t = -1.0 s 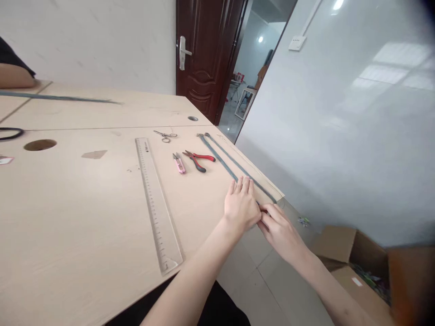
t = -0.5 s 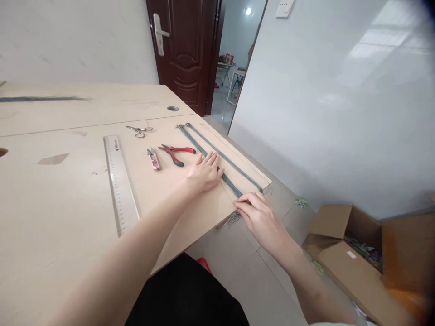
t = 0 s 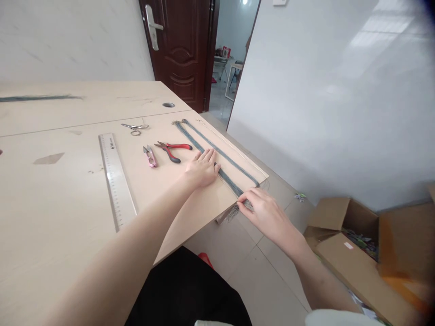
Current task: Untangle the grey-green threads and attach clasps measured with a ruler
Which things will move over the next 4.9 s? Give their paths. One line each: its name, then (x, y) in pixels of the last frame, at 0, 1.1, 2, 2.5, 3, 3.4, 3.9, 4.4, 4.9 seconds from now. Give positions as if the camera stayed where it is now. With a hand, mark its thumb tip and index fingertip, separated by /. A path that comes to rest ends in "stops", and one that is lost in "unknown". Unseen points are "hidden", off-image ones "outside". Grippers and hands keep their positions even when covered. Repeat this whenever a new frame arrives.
red-handled pliers: (172, 150) (172, 150) (172, 150) (172, 150) (167, 152) (156, 141) (149, 137) stops
grey-green thread bundle: (216, 168) (216, 170) (204, 157) (206, 160) (171, 133) stops
left hand: (219, 164)/(215, 152) (221, 164)/(215, 152) (226, 168)/(219, 156) (234, 184)/(237, 177) (80, 161)/(97, 158) (83, 165)/(94, 160) (89, 169)/(99, 161) stops
right hand: (242, 201)/(242, 207) (184, 131)/(189, 134) (169, 123)/(172, 120) (165, 117)/(168, 114) (169, 161)/(169, 147) (160, 150)/(159, 141) (140, 126)/(146, 127) (142, 122)/(145, 122) (141, 115)/(143, 120)

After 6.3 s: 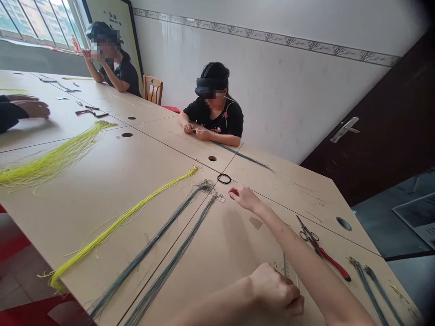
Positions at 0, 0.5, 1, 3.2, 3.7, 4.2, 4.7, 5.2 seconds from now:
left hand: (297, 301)/(286, 301) (299, 301)/(302, 298) unknown

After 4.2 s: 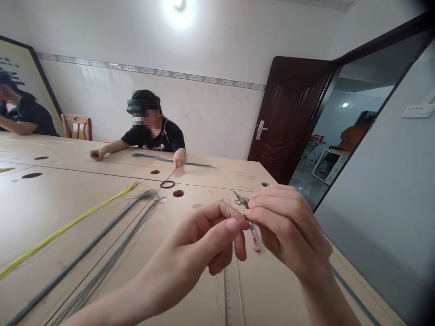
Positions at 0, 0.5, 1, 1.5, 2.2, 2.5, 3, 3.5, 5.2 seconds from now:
clear plastic ruler: (232, 285) (232, 285) (232, 285) (232, 285) (232, 285) (232, 285) (232, 285) (221, 280) hidden
single grey-green thread: hidden (197, 295) (201, 298) (193, 298) (194, 296) (195, 300) (176, 315) (152, 313) (160, 317)
small metal clasp: (245, 216) (237, 223) (235, 218) (232, 220) (232, 216) (235, 223) (197, 194) (184, 191) (216, 213)
left hand: (240, 219)/(245, 236) (234, 218)/(232, 238) (228, 225)/(232, 248) (229, 227)/(224, 249) (226, 225)/(227, 244) (227, 229)/(231, 246) (192, 204)/(189, 225) (181, 195)/(173, 219) (215, 216)/(217, 240)
right hand: (253, 220)/(242, 218) (254, 215)/(248, 218) (242, 226)/(239, 231) (239, 231)/(234, 231) (240, 226)/(235, 225) (242, 224)/(241, 231) (238, 203)/(245, 206) (216, 214)/(218, 203) unknown

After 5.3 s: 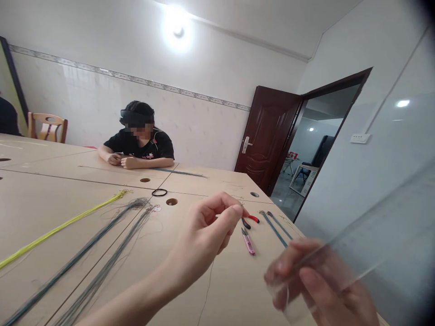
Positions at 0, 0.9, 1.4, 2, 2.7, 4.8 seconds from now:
clear plastic ruler: (353, 240) (329, 212) (325, 214) (327, 214) (331, 213) hidden
single grey-green thread: (209, 283) (236, 248) (237, 271) (239, 272) (240, 273) hidden
small metal clasp: (241, 201) (242, 185) (257, 209) (264, 220) (265, 223) hidden
left hand: (240, 204)/(242, 223) (240, 193)/(248, 209) (255, 210)/(256, 231) (263, 218)/(265, 237) (260, 220)/(263, 237) (248, 231)/(251, 246)
right hand: (303, 265)/(291, 250) (323, 217)/(310, 205) (294, 220)/(299, 218) (297, 225)/(302, 223) (300, 221)/(305, 221) unknown

